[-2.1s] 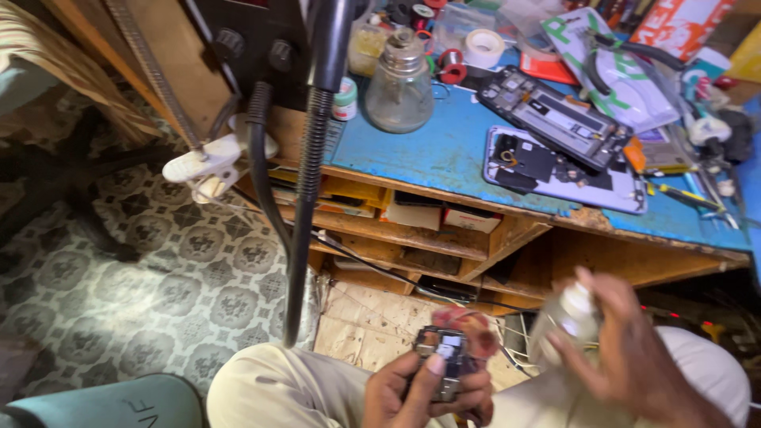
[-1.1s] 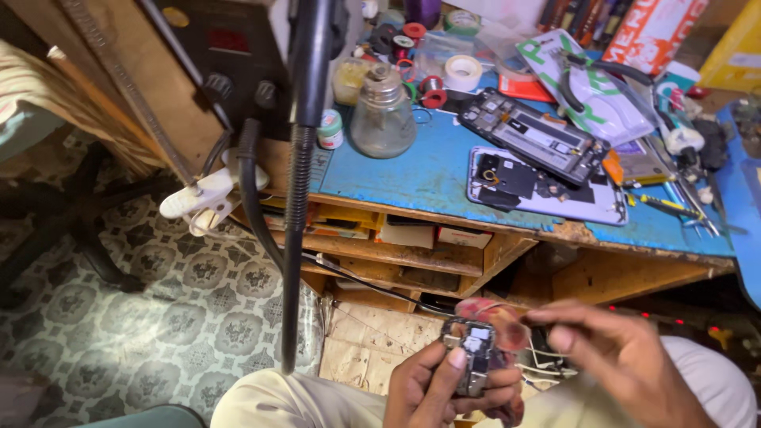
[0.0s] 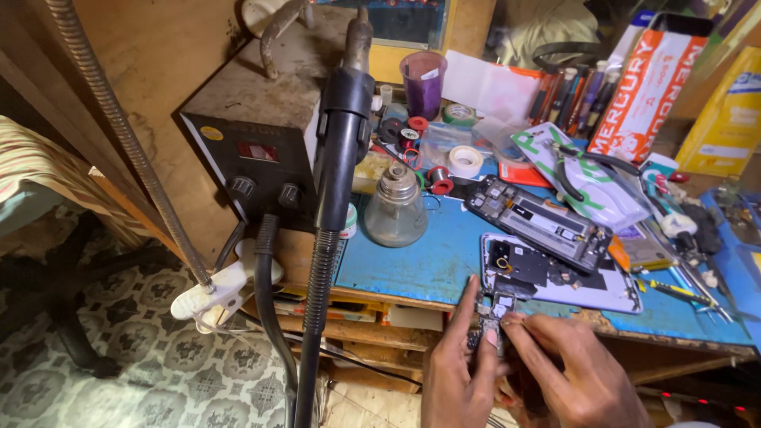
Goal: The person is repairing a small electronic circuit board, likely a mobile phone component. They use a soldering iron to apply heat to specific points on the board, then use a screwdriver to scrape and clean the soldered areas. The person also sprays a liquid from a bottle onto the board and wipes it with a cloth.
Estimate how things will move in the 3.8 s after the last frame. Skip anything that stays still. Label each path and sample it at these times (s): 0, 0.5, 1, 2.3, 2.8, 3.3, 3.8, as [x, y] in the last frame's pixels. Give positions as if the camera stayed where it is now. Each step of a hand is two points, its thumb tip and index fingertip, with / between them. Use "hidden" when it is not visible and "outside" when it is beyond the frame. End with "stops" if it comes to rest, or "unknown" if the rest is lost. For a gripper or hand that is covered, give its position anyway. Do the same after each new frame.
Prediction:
left hand: [487, 333]/[470, 277] [484, 327]/[467, 275] [486, 341]/[465, 292] stops
right hand: [525, 369]/[517, 322] [528, 338]/[516, 312] [511, 358]/[501, 318] [513, 364]/[510, 326] [515, 370]/[502, 321] [514, 363]/[508, 320] [509, 363]/[507, 316]

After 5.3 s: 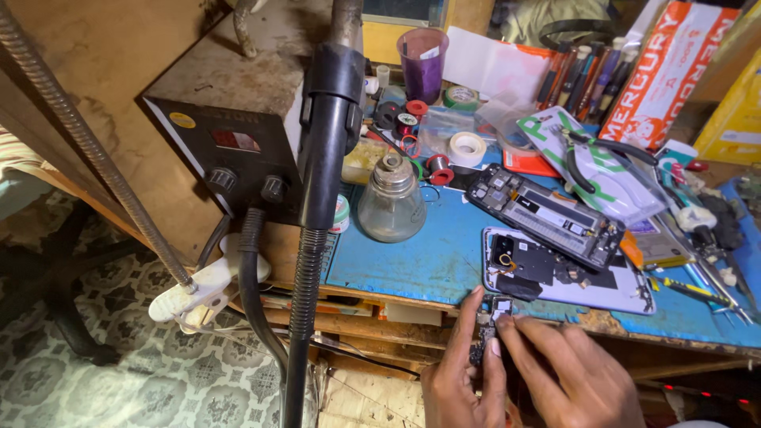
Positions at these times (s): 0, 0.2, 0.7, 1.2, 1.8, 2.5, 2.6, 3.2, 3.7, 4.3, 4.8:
phone circuit board: [490, 325] [491, 326] [496, 327] [498, 327] [495, 328] [489, 323] [490, 325] [486, 325] [483, 327] [492, 327] [538, 388]
red and orange patterned cloth: hidden hidden hidden hidden hidden hidden hidden [517, 399] [519, 394] [566, 385] [543, 349]
left hand: [488, 340]/[473, 286] [487, 340]/[471, 285] [494, 345]/[478, 289] [495, 348]/[481, 293] [499, 347]/[475, 291] [487, 337]/[465, 284] [488, 339]/[464, 283] [485, 342]/[467, 283] [487, 342]/[476, 284] [490, 336]/[470, 286] [527, 393]/[542, 365]
right hand: [521, 360]/[513, 323] [520, 364]/[507, 326] [523, 362]/[515, 328] [527, 362]/[515, 327] [516, 359]/[510, 323] [522, 370]/[516, 317] [525, 368]/[515, 317] [540, 363]/[517, 312] [537, 352]/[512, 303] [571, 320]/[574, 310] [588, 356]/[585, 340]

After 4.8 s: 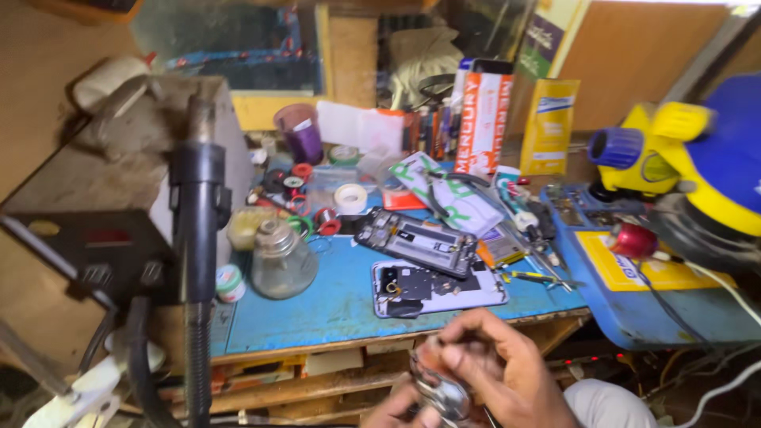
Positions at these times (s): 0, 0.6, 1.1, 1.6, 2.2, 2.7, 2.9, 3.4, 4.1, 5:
phone circuit board: [440, 395] [374, 359] [377, 357] [373, 354] [372, 354] [372, 353] [372, 355] [372, 367] [372, 370] [383, 367]
red and orange patterned cloth: [432, 359] [405, 361] [402, 365] [396, 361] [393, 360] [394, 361] [392, 365] [327, 394] [399, 363] [406, 360]
yellow-handled screwdriver: [531, 276] [542, 268] [426, 286] [405, 280] [385, 280] [381, 285] [440, 268] [426, 378] [527, 287] [504, 235]
left hand: [430, 403]/[441, 373] [376, 370]/[390, 354] [380, 361]/[392, 354] [374, 357]/[386, 353] [371, 357]/[384, 355] [372, 357]/[385, 355] [371, 361]/[385, 355] [381, 374]/[384, 364] [376, 376]/[383, 367] [380, 372]/[397, 365]
right hand: [458, 353]/[454, 340] [561, 281]/[554, 263] [418, 306]/[418, 269] [395, 305]/[394, 263] [382, 304]/[365, 266] [381, 309]/[361, 276] [426, 300]/[411, 278] [409, 373]/[382, 345] [512, 290]/[517, 278] [512, 285]/[511, 272]

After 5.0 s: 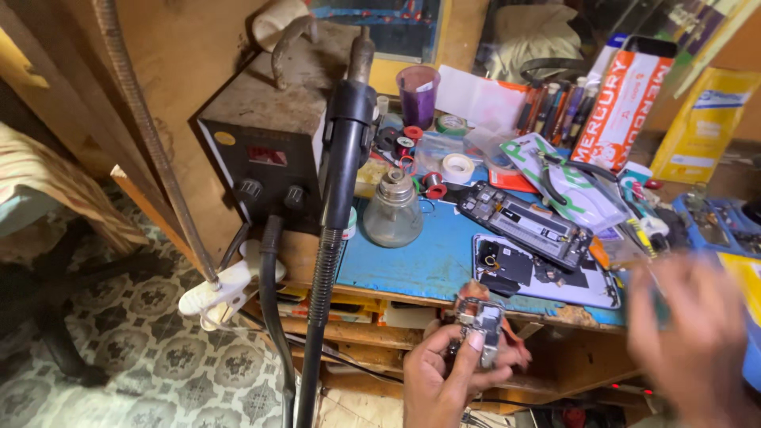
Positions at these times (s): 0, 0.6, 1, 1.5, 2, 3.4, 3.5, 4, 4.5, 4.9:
phone circuit board: [479, 329] [476, 344] [468, 337] [472, 339] [501, 348] [474, 312] [474, 312] [474, 304] [474, 303] [470, 310]
red and orange patterned cloth: [504, 329] [515, 349] [506, 344] [511, 346] [554, 336] [522, 395] [518, 389] [486, 320] [488, 314] [526, 343]
left hand: [477, 333]/[493, 332] [469, 356]/[479, 326] [460, 346]/[475, 333] [464, 350]/[480, 328] [487, 360]/[502, 346] [471, 321]/[481, 317] [471, 323]/[483, 315] [475, 328]/[470, 312] [476, 327]/[472, 315] [464, 321]/[477, 318]
right hand: [638, 285]/[641, 270] [625, 329]/[624, 313] [718, 272]/[703, 258] [688, 290]/[695, 279] [591, 345]/[575, 339] [559, 335]/[559, 335] [528, 336]/[531, 322] [491, 345]/[485, 312] [490, 337]/[487, 306] [547, 317]/[551, 293]

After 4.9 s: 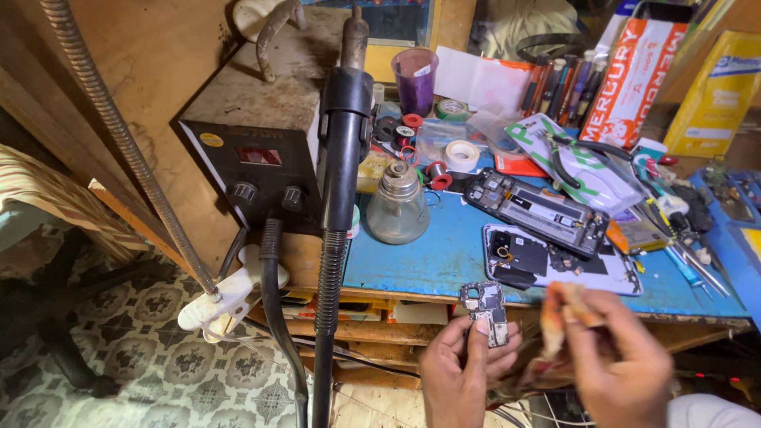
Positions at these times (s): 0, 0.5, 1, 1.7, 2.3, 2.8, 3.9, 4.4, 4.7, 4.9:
phone circuit board: [485, 311] [481, 312] [481, 314] [512, 344] [513, 344] [503, 333] [507, 334] [520, 340] [515, 340] [523, 342]
red and orange patterned cloth: [548, 345] [531, 369] [520, 364] [551, 373] [549, 373] [541, 380] [539, 389] [549, 391] [543, 395] [550, 393]
left hand: [480, 324]/[493, 319] [477, 323]/[493, 319] [477, 326]/[492, 322] [506, 351]/[520, 347] [506, 350]/[521, 347] [499, 344]/[510, 337] [500, 340]/[514, 338] [516, 352]/[521, 335] [512, 350]/[521, 334] [522, 356]/[521, 333]
right hand: [569, 317]/[572, 290] [561, 339]/[555, 320] [543, 325]/[542, 307] [554, 333]/[536, 337] [546, 340]/[530, 333] [539, 340]/[525, 332] [542, 349]/[529, 343] [547, 348]/[535, 346] [546, 351]/[536, 348] [549, 349]/[541, 349]

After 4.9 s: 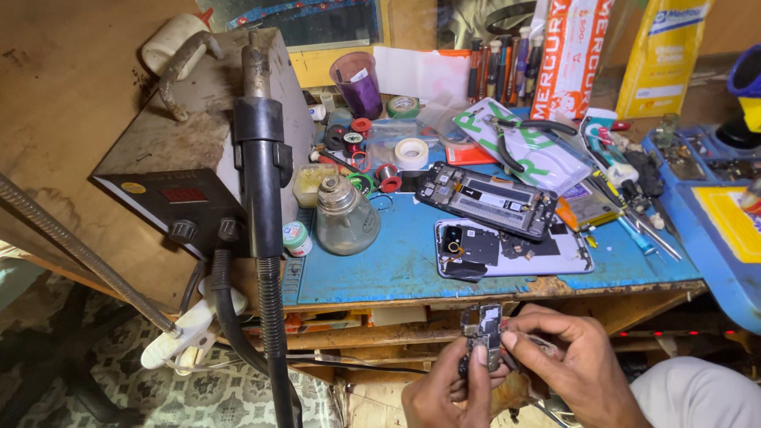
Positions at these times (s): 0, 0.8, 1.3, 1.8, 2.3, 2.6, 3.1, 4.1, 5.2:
phone circuit board: [482, 335] [481, 343] [471, 325] [469, 318] [468, 316] [468, 316] [467, 318] [468, 316] [456, 316]
red and orange patterned cloth: [514, 383] [518, 358] [487, 386] [488, 385] [483, 388] [483, 386] [482, 389] [482, 386] [484, 383]
left hand: [480, 350]/[480, 327] [464, 349]/[469, 330] [439, 336]/[441, 315] [436, 325]/[452, 318] [432, 323]/[445, 312] [431, 323]/[444, 313] [432, 323]/[448, 315] [432, 324]/[446, 315] [430, 319]/[442, 309]
right hand: [509, 339]/[504, 339] [525, 314]/[502, 308] [516, 326]/[506, 317] [514, 327]/[502, 319] [507, 329]/[499, 317] [507, 329]/[499, 316] [507, 329]/[497, 317] [509, 327]/[497, 321] [519, 322]/[505, 334]

